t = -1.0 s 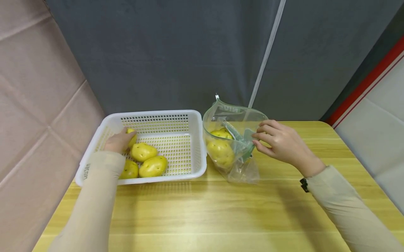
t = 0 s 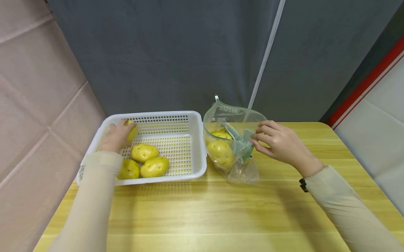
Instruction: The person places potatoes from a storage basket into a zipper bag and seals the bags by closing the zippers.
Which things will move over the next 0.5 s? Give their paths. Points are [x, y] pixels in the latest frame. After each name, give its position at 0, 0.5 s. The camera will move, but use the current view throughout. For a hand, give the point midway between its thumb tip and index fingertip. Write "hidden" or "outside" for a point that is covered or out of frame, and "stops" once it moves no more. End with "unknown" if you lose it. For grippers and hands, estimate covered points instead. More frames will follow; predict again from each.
yellow potato: [129, 131] [139, 115]
left hand: [132, 134] [141, 118]

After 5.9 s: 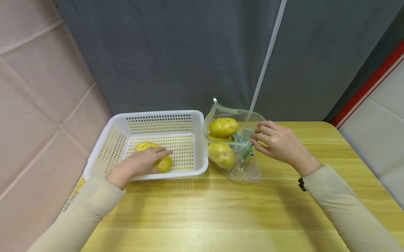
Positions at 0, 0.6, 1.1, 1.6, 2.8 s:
yellow potato: [159, 164] [160, 163] [162, 161] [162, 160] [173, 142]
left hand: [165, 163] [163, 165] [162, 162] [163, 163] [173, 145]

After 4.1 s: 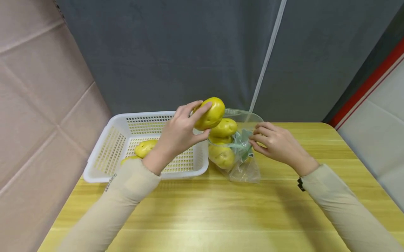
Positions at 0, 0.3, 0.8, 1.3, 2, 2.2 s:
yellow potato: [209, 113] [221, 117] [229, 126] [226, 130] [220, 140] [220, 140]
left hand: [209, 118] [221, 120] [230, 129] [228, 132] [200, 123] [189, 122]

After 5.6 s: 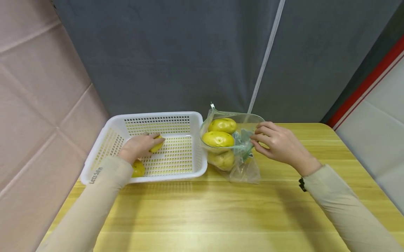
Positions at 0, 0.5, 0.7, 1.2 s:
yellow potato: [153, 143] [158, 127] [160, 118] [168, 104]
left hand: [157, 147] [160, 129] [164, 122] [171, 108]

